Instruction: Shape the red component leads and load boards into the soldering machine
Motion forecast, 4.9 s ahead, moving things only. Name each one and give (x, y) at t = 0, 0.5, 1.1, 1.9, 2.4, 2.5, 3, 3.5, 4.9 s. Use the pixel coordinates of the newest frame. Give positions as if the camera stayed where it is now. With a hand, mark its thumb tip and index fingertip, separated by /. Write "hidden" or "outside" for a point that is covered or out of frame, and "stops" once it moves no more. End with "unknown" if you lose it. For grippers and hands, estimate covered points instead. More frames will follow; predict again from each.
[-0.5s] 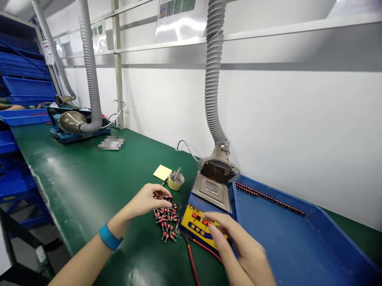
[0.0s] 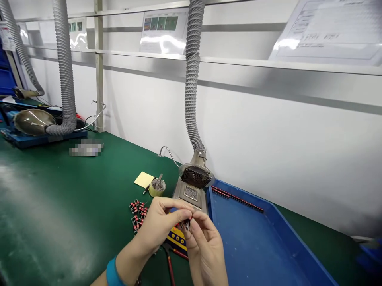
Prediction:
bunch of red and black inductors: (186, 223) (188, 215) (190, 236) (190, 235) (180, 223) (180, 223) (175, 222) stops
left hand: (195, 210)/(195, 213) (194, 219)/(195, 197) (202, 252)/(204, 214) (201, 249)/(208, 219) (195, 224)/(198, 229) (194, 223)/(194, 233) (191, 221)/(188, 234) (189, 218)/(188, 231) (188, 218)/(186, 230)
right hand: (191, 218)/(190, 216) (196, 217)/(197, 214) (222, 218)/(217, 232) (200, 224)/(199, 240) (197, 225)/(194, 231) (195, 225)/(193, 231) (212, 225)/(210, 235) (196, 230)/(193, 222) (195, 231)/(194, 222)

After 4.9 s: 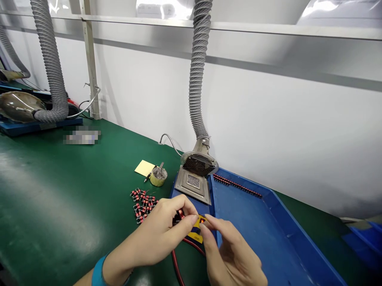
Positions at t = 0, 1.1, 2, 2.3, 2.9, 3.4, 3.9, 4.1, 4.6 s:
bunch of red and black inductors: (180, 214) (184, 227) hidden hidden (184, 232) hidden hidden hidden (187, 233)
left hand: (196, 213)/(194, 226) (197, 223)/(201, 236) (202, 228)/(205, 241) (198, 222)/(201, 236) (197, 223)/(202, 236) (199, 225)/(203, 239) (202, 229)/(207, 243) (203, 230)/(207, 244) (205, 236)/(204, 248)
right hand: (203, 225)/(204, 218) (213, 230)/(208, 228) (209, 229)/(204, 240) (220, 231)/(213, 235) (217, 232)/(211, 234) (221, 230)/(215, 242) (218, 234)/(212, 244) (212, 232)/(206, 235) (211, 236)/(208, 239)

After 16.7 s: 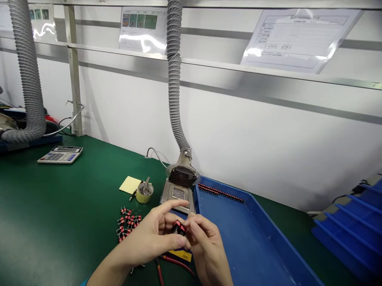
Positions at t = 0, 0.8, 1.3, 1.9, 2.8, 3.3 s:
bunch of red and black inductors: (180, 227) (177, 226) (169, 219) (167, 221) hidden hidden
left hand: (189, 242)/(189, 204) (180, 241)/(191, 212) (182, 219)/(182, 223) (184, 217)/(181, 229) (181, 225)/(185, 236) (180, 224)/(183, 236)
right hand: (189, 219)/(183, 228) (184, 217)/(180, 230) (185, 218)/(180, 225) (183, 219)/(182, 228) (200, 221)/(192, 240) (200, 224)/(197, 247)

